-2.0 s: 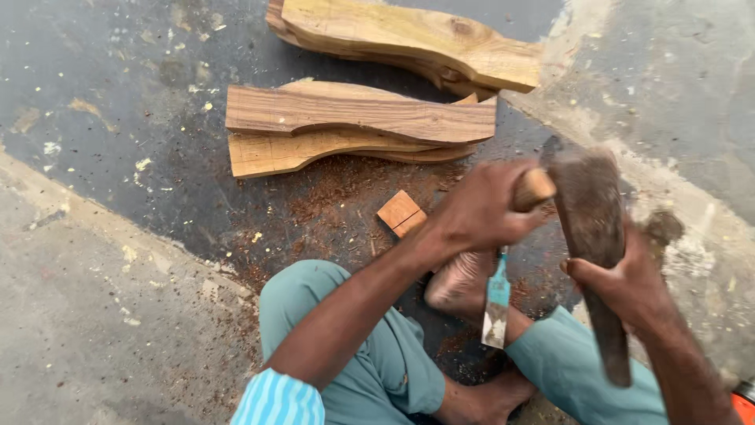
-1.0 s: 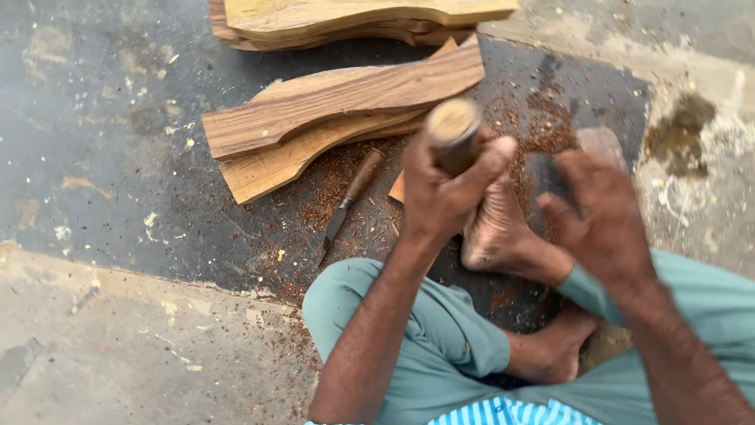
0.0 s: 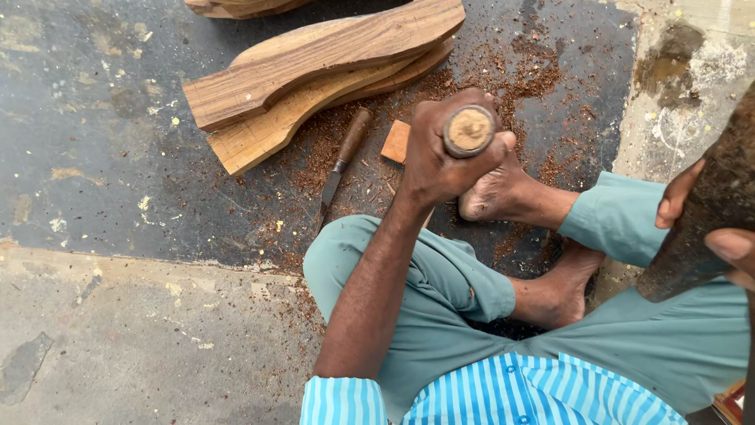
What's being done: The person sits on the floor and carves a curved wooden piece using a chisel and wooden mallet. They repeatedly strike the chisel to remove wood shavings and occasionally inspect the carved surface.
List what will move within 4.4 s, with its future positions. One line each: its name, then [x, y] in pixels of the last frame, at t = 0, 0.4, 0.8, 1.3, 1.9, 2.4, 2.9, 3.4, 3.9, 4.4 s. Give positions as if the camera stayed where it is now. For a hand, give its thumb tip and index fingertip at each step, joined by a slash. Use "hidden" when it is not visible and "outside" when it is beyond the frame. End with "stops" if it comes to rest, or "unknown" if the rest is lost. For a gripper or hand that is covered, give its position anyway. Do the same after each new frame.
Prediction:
wooden mallet: [714, 213] [740, 152] [742, 131] [730, 108] [654, 100] [595, 91] [599, 88] outside [661, 39] hidden
wide chisel with teal blade: [468, 132] [430, 167] [416, 170] [421, 133] [414, 146] [437, 129] [460, 112] [482, 95] [496, 100] [537, 104]
left hand: [506, 147]/[492, 138] [490, 161]/[470, 157] [480, 161]/[458, 159] [480, 144]/[458, 142] [477, 147]/[457, 145] [489, 157]/[450, 99] [525, 143]/[510, 105] [527, 116]/[513, 107] [533, 118]/[519, 86] [556, 133]/[553, 89]
right hand: [696, 242]/[682, 201] [684, 235]/[682, 205] [676, 221]/[670, 190] [667, 217]/[666, 184] [662, 223]/[672, 169] [658, 156]/[660, 62] [666, 177]/[648, 69] [492, 219]/[458, 145] [539, 203]/[507, 121] [580, 201]/[554, 100]

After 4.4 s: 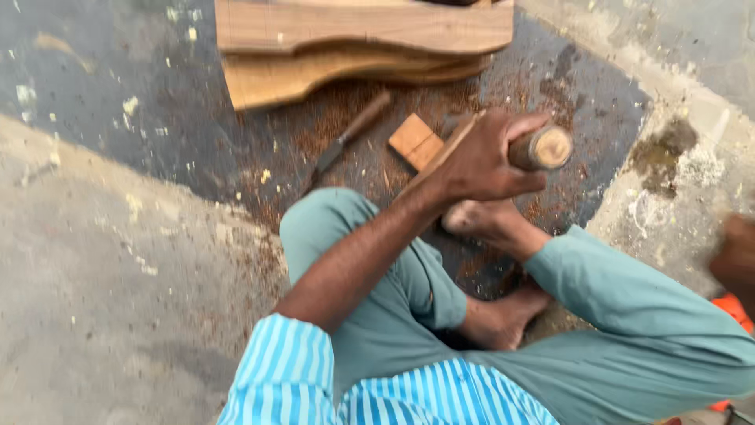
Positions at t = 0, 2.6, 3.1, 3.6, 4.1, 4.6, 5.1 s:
wooden mallet: hidden [674, 106] [660, 232] [627, 262] [651, 269] [729, 231] [596, 181]
wide chisel with teal blade: [533, 151] [543, 130] [527, 142] [490, 123] [499, 134] [543, 176] [522, 170]
left hand: [545, 179]/[554, 140] [543, 159]/[559, 107] [551, 163]/[551, 141] [525, 149]/[493, 137] [530, 153]/[505, 149] [545, 196]/[546, 170] [500, 185]/[509, 165]
right hand: [544, 246]/[552, 151] [601, 210]/[683, 98] [616, 284]/[687, 215] [586, 312]/[652, 258] [601, 332]/[674, 254] [613, 289]/[652, 267] [590, 256]/[630, 169]

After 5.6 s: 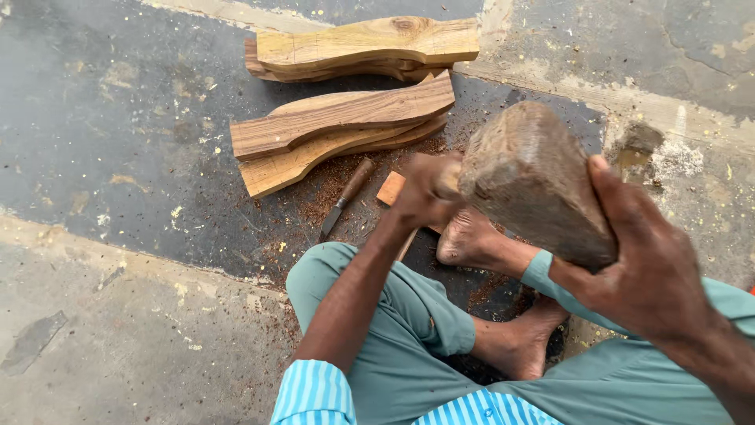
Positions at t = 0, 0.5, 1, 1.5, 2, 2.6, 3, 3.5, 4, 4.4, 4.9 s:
wooden mallet: [540, 189] [570, 147] [559, 235] [558, 218] stops
wide chisel with teal blade: [448, 182] [450, 184] [359, 144] [270, 235] [288, 228] stops
curved wooden piece with mortises: [406, 246] [406, 246] [406, 246] [406, 246] [406, 222] [395, 242] [402, 223] [435, 255] [424, 275] [433, 285] [523, 294]
left hand: [465, 187]/[456, 181] [470, 202]/[469, 184] [390, 126]/[379, 127] [330, 193]/[314, 188] [377, 229]/[392, 239] [397, 227]/[420, 247] [406, 215]/[414, 215] [445, 276]/[445, 242] [440, 297]/[443, 268] [442, 306]/[449, 281] [476, 308]/[481, 277]
right hand: [558, 258]/[601, 162] [553, 225]/[572, 143] [545, 237]/[557, 212] [504, 242]/[516, 210] [466, 261]/[463, 241] [484, 285]/[474, 271] [494, 278]/[484, 263] [652, 260]/[594, 200] [639, 293]/[587, 221] [669, 315]/[613, 236] outside

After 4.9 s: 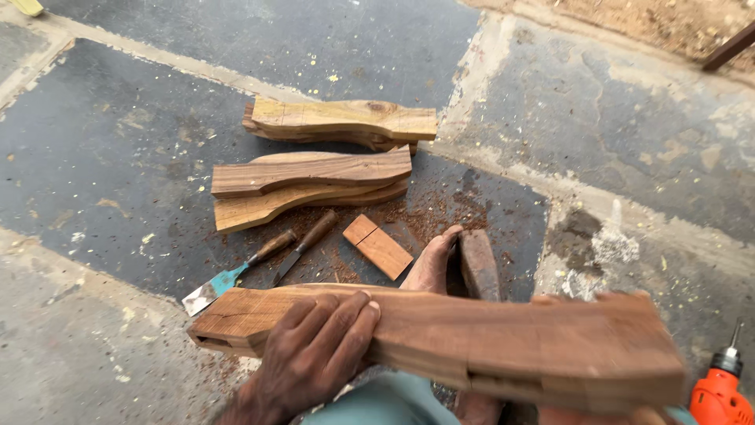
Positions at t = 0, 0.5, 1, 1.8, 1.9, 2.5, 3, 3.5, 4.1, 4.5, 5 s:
wooden mallet: [480, 272] [480, 272] [480, 272] [480, 272] [480, 272] [480, 272] [480, 272] [491, 305] outside [454, 376] [449, 360]
narrow chisel with brown handle: [302, 248] [302, 248] [302, 248] [302, 248] [302, 248] [302, 248] [302, 248] [302, 248] [302, 248] [297, 251] [323, 219]
curved wooden piece with mortises: [425, 336] [402, 315] [280, 379] [301, 350] [325, 334] [356, 304] [347, 309] [369, 301] stops
small rectangular wooden block: [377, 247] [377, 247] [375, 245] [441, 202] [465, 196] [571, 263] [544, 279] [539, 273] stops
left hand: [369, 340]/[370, 305] [370, 338]/[357, 287] [272, 395]/[267, 402] [293, 354]/[291, 363] [327, 331]/[322, 336] [378, 313]/[381, 279] [373, 321]/[377, 288] [382, 323]/[383, 286] [258, 341]/[268, 342] [291, 262]/[284, 249] [328, 226]/[328, 208]
right hand: [665, 424]/[622, 307] [582, 327]/[553, 265] [370, 271]/[395, 231] [432, 226]/[450, 207] [451, 223]/[466, 226] [560, 272]/[582, 263] [528, 292]/[550, 271] [482, 326]/[491, 294] outside outside/[463, 413] outside/[458, 402]

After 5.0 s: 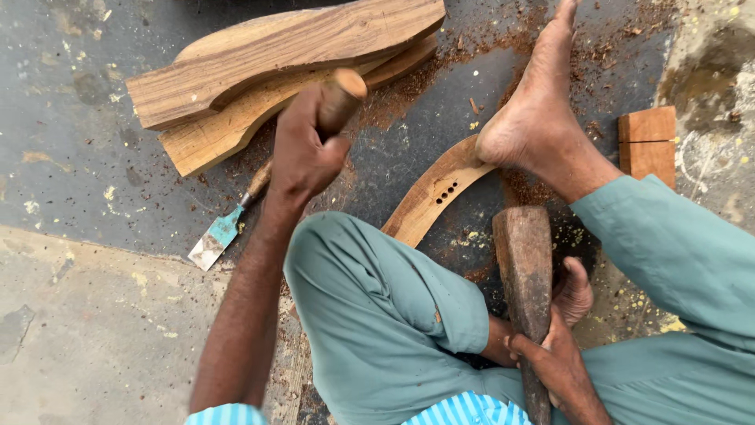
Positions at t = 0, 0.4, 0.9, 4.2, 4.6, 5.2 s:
wooden mallet: [528, 295] [526, 299] [541, 323] [669, 391] outside hidden
wide chisel with teal blade: [238, 210] [238, 210] [252, 187] hidden [445, 204] [456, 199]
narrow chisel with brown handle: [330, 118] [405, 119] [373, 177] stops
left hand: [340, 135]/[334, 105] [432, 119]/[409, 97] [270, 186]/[253, 167] unknown
right hand: [509, 339]/[523, 305] [512, 320]/[532, 294] [507, 332]/[515, 303] [598, 323]/[593, 286] [530, 275]/[540, 217] [556, 327]/[622, 214]

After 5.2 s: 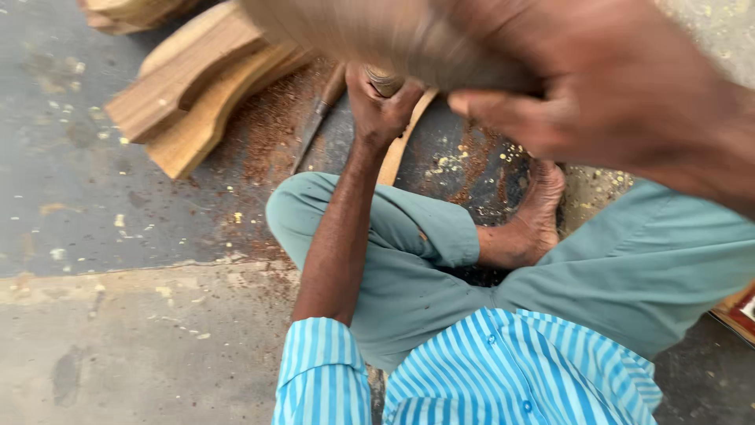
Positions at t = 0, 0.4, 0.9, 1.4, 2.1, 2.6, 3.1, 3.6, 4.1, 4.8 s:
wooden mallet: [389, 41] [413, 29] [519, 136] [506, 207] [501, 204] [507, 203] [654, 172] [669, 167] [615, 142] [528, 113]
wide chisel with teal blade: [383, 83] [382, 89] [315, 113] [341, 43] [377, 108] [412, 105] [427, 98] [424, 106] [429, 104] [436, 105]
left hand: [418, 79]/[404, 61] [416, 81]/[405, 61] [362, 98]/[349, 97] [374, 63]/[359, 37] [422, 104]/[407, 104] [447, 104]/[436, 100] [452, 110]/[442, 106] [452, 114]/[442, 108] [457, 112]/[446, 107] [471, 122]/[466, 98]
right hand: [454, 108]/outside [476, 118]/outside [519, 173]/[548, 96] [494, 214]/[502, 203] [487, 215]/[496, 202] [496, 220]/[504, 205] [618, 222]/[621, 178] [606, 230]/[616, 214] [585, 204]/[622, 147] [554, 185]/[600, 94]

